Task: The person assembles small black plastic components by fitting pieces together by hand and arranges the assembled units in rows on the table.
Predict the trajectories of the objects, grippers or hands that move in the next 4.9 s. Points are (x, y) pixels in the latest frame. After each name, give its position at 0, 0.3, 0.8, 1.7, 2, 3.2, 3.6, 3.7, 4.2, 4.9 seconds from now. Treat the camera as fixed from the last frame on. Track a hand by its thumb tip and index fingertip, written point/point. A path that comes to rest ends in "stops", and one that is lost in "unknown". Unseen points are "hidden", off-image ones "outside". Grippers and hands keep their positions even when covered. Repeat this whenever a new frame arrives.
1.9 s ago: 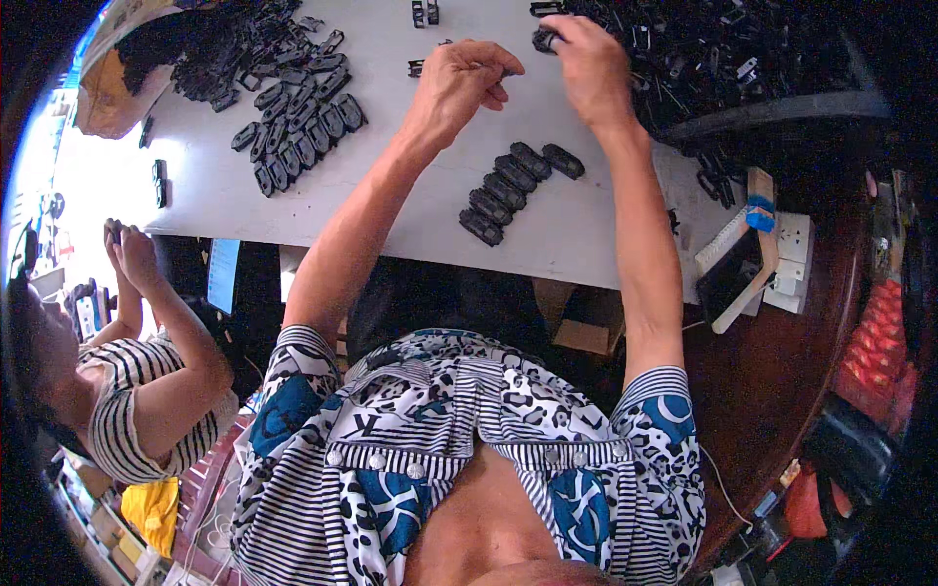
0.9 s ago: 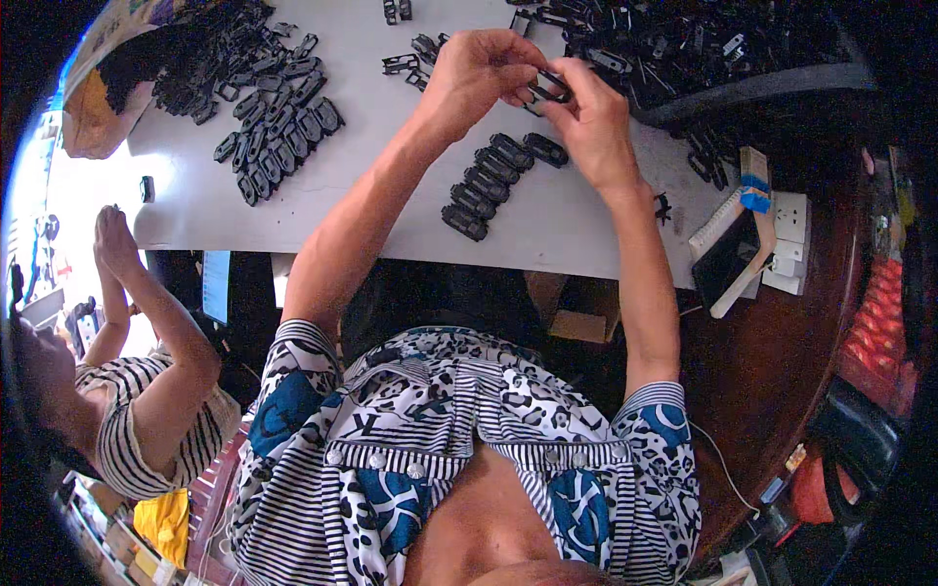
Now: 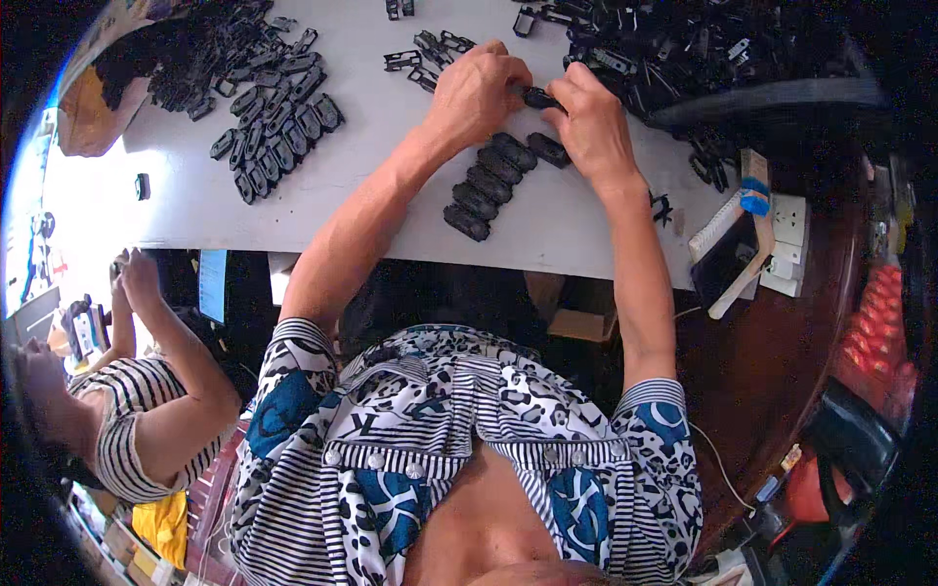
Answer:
row of assembled black plastic clips: (488, 185) (488, 185) (488, 185) (497, 173) (451, 178) (308, 185) stops
black plastic clip shell: (539, 98) (537, 97) (562, 112) (536, 121) (505, 143) (356, 145) stops
black slotted clip insert: hidden hidden hidden hidden (415, 80) (415, 80) (428, 90) (452, 101) (459, 125) (467, 151)
left hand: (518, 97)/(525, 81) (519, 92)/(527, 79) (514, 91)/(522, 77) (474, 241)/(485, 209) (423, 240)/(426, 214) (297, 215)/(262, 195) (399, 122)/(409, 93) (437, 119)/(448, 79) (445, 137)/(458, 101) (466, 163)/(475, 128)
right hand: (549, 110)/(557, 99) (548, 113)/(555, 105) (561, 124)/(572, 106) (534, 153)/(548, 108) (490, 166)/(518, 137) (397, 135)/(417, 107) (448, 94)/(454, 77) (450, 107)/(458, 93) (475, 145)/(479, 143) (522, 3)/outside

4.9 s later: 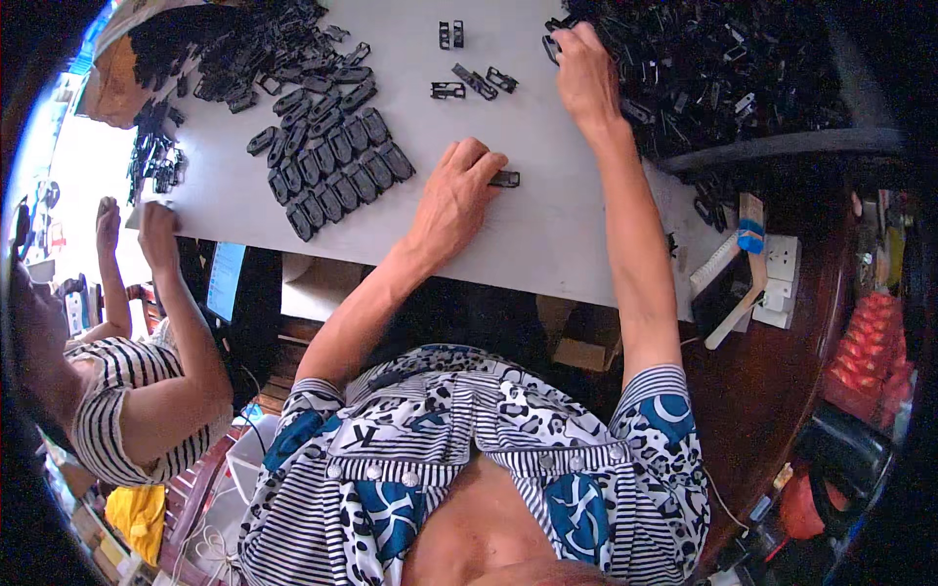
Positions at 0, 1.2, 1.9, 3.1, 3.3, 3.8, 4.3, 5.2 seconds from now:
black plastic clip shell: (554, 47) (561, 171) (557, 172) (511, 184) (516, 192) stops
black slotted clip insert: (448, 89) (448, 89) (448, 89) (448, 89) (457, 91) (507, 123) (512, 151) (502, 138)
black plastic clip shell: (649, 227) (649, 227) (649, 227) (649, 227) (649, 227) (633, 218) (592, 204) (533, 135)
left hand: (492, 192)/(504, 160) (488, 188)/(491, 161) (492, 188)/(494, 159) (491, 194)/(499, 161) (461, 133)/(473, 109) (495, 123)/(503, 112) (503, 151)/(517, 138) (494, 149)/(508, 117)
right hand: (553, 48)/(557, 38) (568, 185)/(574, 153) (554, 181)/(563, 152) (514, 194)/(515, 182) (539, 208)/(538, 190) (628, 224)/(641, 200) (607, 199)/(589, 179) (532, 151)/(537, 125)

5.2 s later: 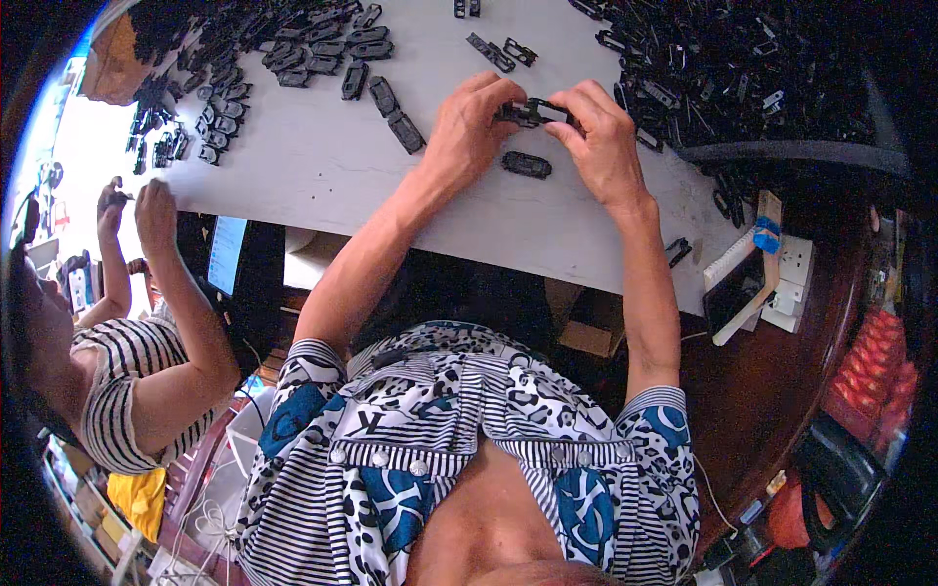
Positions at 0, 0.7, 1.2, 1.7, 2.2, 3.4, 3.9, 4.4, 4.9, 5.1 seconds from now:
black plastic clip shell: (550, 111) (516, 115) (542, 162) stops
black slotted clip insert: (500, 59) (500, 59) (500, 59) (500, 59) (500, 59) (548, 123) (543, 120) (532, 121) hidden hidden
black plastic clip shell: hidden hidden hidden (597, 90) (586, 108) (586, 165) (567, 125) (542, 124) (545, 150) (545, 150)
black slotted clip insert: (481, 44) (481, 44) (471, 49) (461, 54) (472, 75) (459, 51) (459, 51) (459, 51) (471, 55) (505, 61)
black plastic clip shell: hidden hidden hidden hidden hidden (644, 137) (644, 137) (644, 137) (611, 123) (602, 123)
left hand: (508, 124)/(524, 92) (513, 132)/(519, 73) (467, 72)/(489, 44) (467, 60)/(479, 39) (463, 73)/(463, 62) (528, 128)/(534, 103) (522, 130)/(530, 103) (523, 134)/(528, 106) (462, 55)/(464, 40) (502, 68)/(505, 57)
right hand: (548, 128)/(554, 102) (536, 121)/(537, 120) (573, 115)/(584, 113) (609, 102)/(605, 88) (584, 121)/(591, 103) (626, 176)/(625, 137) (560, 141)/(565, 113) (552, 136)/(555, 116) (612, 128)/(621, 112) (602, 130)/(612, 127)

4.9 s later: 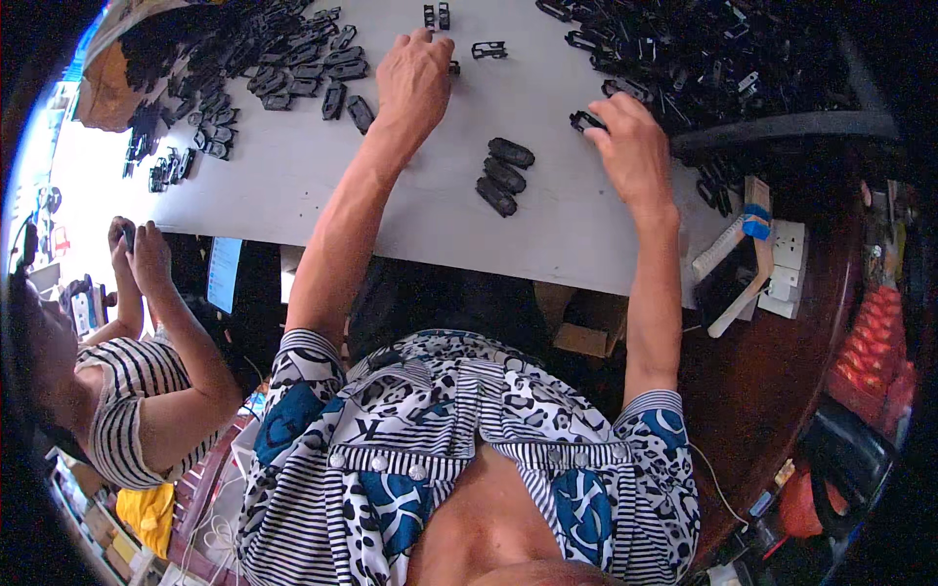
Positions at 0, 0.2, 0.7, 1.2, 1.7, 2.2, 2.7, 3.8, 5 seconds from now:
black slotted clip insert: (448, 67) (480, 71) (508, 101) (513, 105) (503, 102) hidden hidden hidden hidden
black plastic clip shell: (588, 123) (579, 123) (569, 115) (550, 107) (518, 101) (516, 105) (504, 143) stops
black slotted clip insert: (490, 50) (490, 50) (490, 50) (490, 50) (490, 50) (490, 50) (511, 59) (502, 98) hidden
black plastic clip shell: hidden hidden hidden hidden hidden hidden (615, 135) (530, 84) (502, 125)
left hand: (439, 67)/(440, 53) (478, 78)/(480, 66) (502, 101)/(511, 89) (498, 113)/(504, 90) (502, 115)/(503, 88) (496, 116)/(503, 89) (499, 62)/(506, 46) (489, 102)/(494, 82) (451, 26)/(451, 17)
right hand: (590, 128)/(597, 112) (581, 131)/(590, 127) (574, 117)/(564, 93) (550, 120)/(549, 89) (524, 116)/(521, 91) (529, 121)/(525, 101) (620, 146)/(625, 131) (526, 100)/(531, 76) (520, 132)/(521, 119)

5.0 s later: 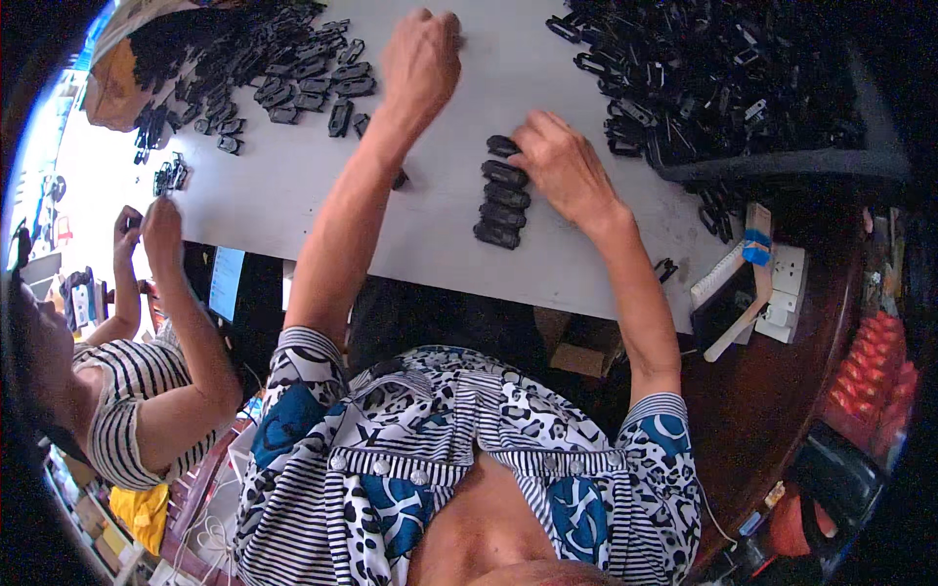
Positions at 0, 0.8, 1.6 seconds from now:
black slotted clip insert: (454, 38) (530, 64) (527, 79)
black plastic clip shell: hidden (603, 118) (592, 144)
left hand: (458, 44)/(458, 34) (508, 81)/(515, 71) (534, 94)/(534, 74)
right hand: (523, 155)/(526, 142) (595, 157)/(589, 148) (585, 155)/(594, 136)

